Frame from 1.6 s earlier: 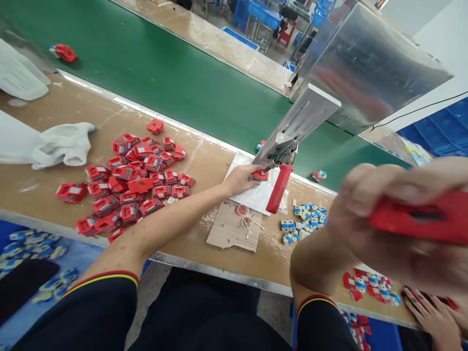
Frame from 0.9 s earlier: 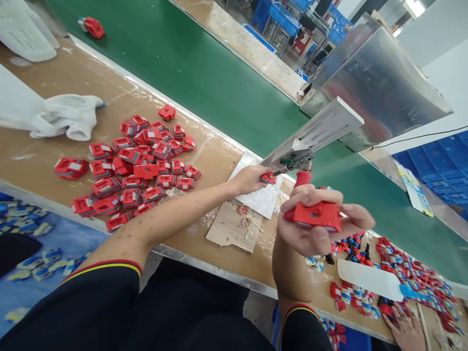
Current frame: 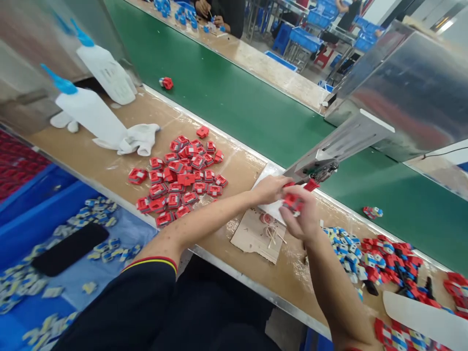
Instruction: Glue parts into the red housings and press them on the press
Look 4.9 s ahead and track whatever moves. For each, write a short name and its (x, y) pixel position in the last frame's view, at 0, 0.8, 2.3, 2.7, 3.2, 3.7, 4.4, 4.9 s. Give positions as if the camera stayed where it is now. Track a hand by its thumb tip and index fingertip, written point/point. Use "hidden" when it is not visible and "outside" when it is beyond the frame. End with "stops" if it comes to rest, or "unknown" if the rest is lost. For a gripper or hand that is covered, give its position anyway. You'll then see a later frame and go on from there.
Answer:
red plastic housing: (293, 202) (293, 267) (264, 218) (264, 223) (264, 223) (263, 223) (261, 216) (264, 222)
cotton glue swab: hidden (301, 242) (292, 221) (278, 221) (273, 220) (275, 221) (269, 225) (277, 226)
left hand: (286, 193)/(296, 180) (267, 279)/(284, 247) (267, 231)/(269, 213) (270, 235)/(271, 218) (270, 235)/(271, 218) (270, 234)/(269, 218) (266, 227)/(266, 213) (271, 232)/(273, 219)
right hand: (277, 206)/(275, 200) (282, 270)/(293, 262) (309, 226)/(309, 225) (285, 224)/(290, 222) (278, 224)/(281, 221) (279, 225)/(284, 219) (273, 232)/(267, 233) (285, 227)/(286, 226)

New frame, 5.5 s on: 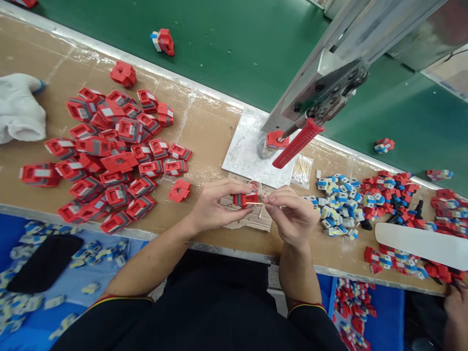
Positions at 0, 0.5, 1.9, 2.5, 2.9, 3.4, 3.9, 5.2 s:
red housing with blue-white insert: (276, 140) (276, 140) (276, 140) (276, 140) (276, 140) (276, 140) (276, 140) (317, 124)
red plastic housing: (245, 199) (244, 199) (252, 204) (263, 229) (258, 234) (257, 219) (220, 209) (234, 135)
blue and white plastic part: hidden hidden (324, 204) (297, 233) (278, 245) (262, 227) (217, 215) (234, 146)
cotton glue swab: (257, 203) (262, 201) (271, 202) stops
left hand: (255, 207)/(256, 195) (252, 205)/(255, 194) (249, 210)/(245, 189) (264, 233)/(265, 215) (256, 240)/(268, 218) (247, 231)/(263, 216) (214, 214)/(213, 189) (240, 157)/(229, 132)
right hand: (265, 202)/(264, 204) (270, 201)/(269, 200) (310, 205)/(311, 193) (297, 254)/(296, 227) (273, 253)/(285, 239) (254, 235)/(268, 225) (270, 209)/(282, 188) (315, 120)/(323, 115)

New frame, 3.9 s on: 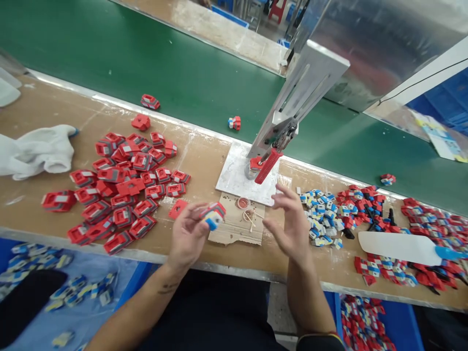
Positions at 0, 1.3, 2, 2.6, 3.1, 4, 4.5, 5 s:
red-handled press lever: (268, 166) (268, 166) (325, 114) (293, 173) (288, 175) (267, 165) stops
red housing with blue-white insert: (255, 163) (292, 150) (328, 169) stops
red plastic housing: (214, 213) (224, 160) (259, 161) (256, 162) stops
red plastic housing: (150, 101) (150, 101) (150, 101) (150, 101) (150, 101) (150, 101) (228, 123) (226, 197)
blue and white plastic part: (212, 222) (224, 168) hidden hidden hidden hidden hidden hidden
cotton glue swab: (257, 215) (257, 215) (257, 215) (257, 215) (257, 215) (257, 215) (257, 215) (247, 211)
left hand: (210, 220)/(208, 203) (229, 176)/(220, 159) (254, 170)/(254, 163) (255, 171)/(256, 163) (255, 171)/(259, 163) (251, 173)/(257, 166) (230, 131)/(233, 126) (234, 212)/(228, 194)
right hand: (254, 215)/(261, 197) (288, 147)/(294, 143) (327, 109)/(363, 36) (287, 177)/(299, 177) (287, 184)/(298, 187) (260, 181)/(270, 188) (257, 229)/(261, 221) (249, 215)/(246, 218)

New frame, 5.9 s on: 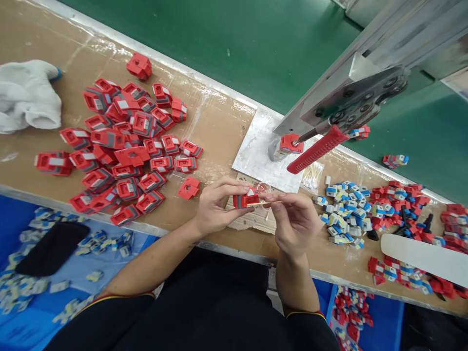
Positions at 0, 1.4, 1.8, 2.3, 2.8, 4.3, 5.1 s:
red plastic housing: (291, 143) (291, 143) (291, 143) (291, 143) (291, 143) (291, 143) (303, 142)
red plastic housing: (246, 200) (221, 208) (206, 209) (203, 209) (206, 209) (231, 192) (244, 198)
cotton glue swab: (260, 203) (252, 209) (244, 209) (248, 204) (252, 201) (280, 205) (280, 205)
left hand: (254, 209)/(252, 192) (225, 174)/(243, 200) (222, 175)/(243, 202) (225, 176)/(244, 204) (224, 177)/(245, 204) (222, 159)/(237, 170) (245, 193)/(228, 176)
right hand: (271, 202)/(275, 197) (262, 208)/(271, 208) (251, 209)/(256, 208) (253, 214)/(259, 215) (258, 212)/(258, 215) (302, 215)/(290, 191) (282, 152)/(293, 140)

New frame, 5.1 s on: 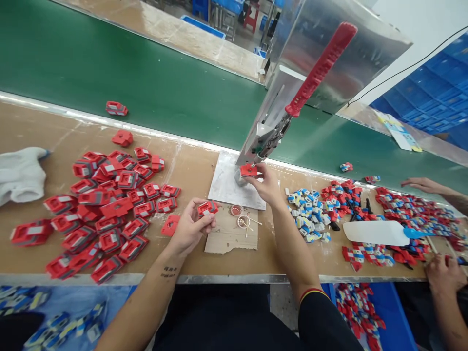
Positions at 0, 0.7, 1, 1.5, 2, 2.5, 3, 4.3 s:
red-handled press lever: (322, 68) (322, 68) (322, 68) (322, 68) (322, 68) (322, 68) (322, 68) (314, 76)
red plastic housing: (249, 171) (288, 152) (296, 162) stops
red plastic housing: (207, 209) (209, 205) (208, 203) (218, 211) (243, 227) (235, 228) (239, 225) (226, 161)
blue and white plastic part: hidden (286, 152) (300, 160) stops
blue and white plastic part: hidden hidden hidden (291, 196) (268, 231) (257, 233) (244, 234) (232, 169)
left hand: (219, 214)/(205, 206) (218, 213)/(208, 201) (215, 210)/(207, 197) (229, 222)/(219, 203) (251, 235)/(250, 219) (238, 232)/(240, 217) (243, 241)/(241, 215) (233, 164)/(230, 159)
right hand: (244, 179)/(251, 169) (275, 157)/(280, 155) (286, 158)/(287, 148) (293, 201)/(288, 196) (261, 243)/(271, 226) (264, 234)/(256, 234) (252, 224)/(246, 240) (319, 73)/(343, 27)

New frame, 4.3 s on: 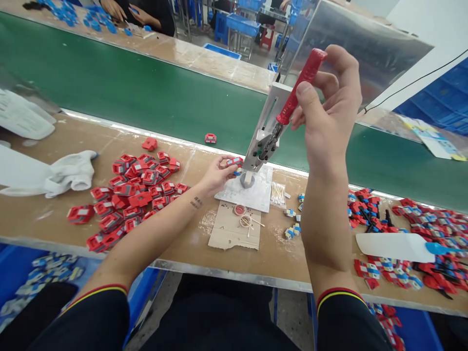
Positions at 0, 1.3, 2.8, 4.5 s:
red-handled press lever: (301, 87) (274, 176) (265, 180) (256, 176)
red plastic housing: (231, 163) (251, 172) stops
left hand: (237, 166)/(235, 161) (253, 178)/(252, 173) (254, 176)/(254, 173) (238, 181)/(245, 171)
right hand: (298, 85)/(316, 48) (267, 185)/(266, 180) (260, 187)/(272, 200) unknown

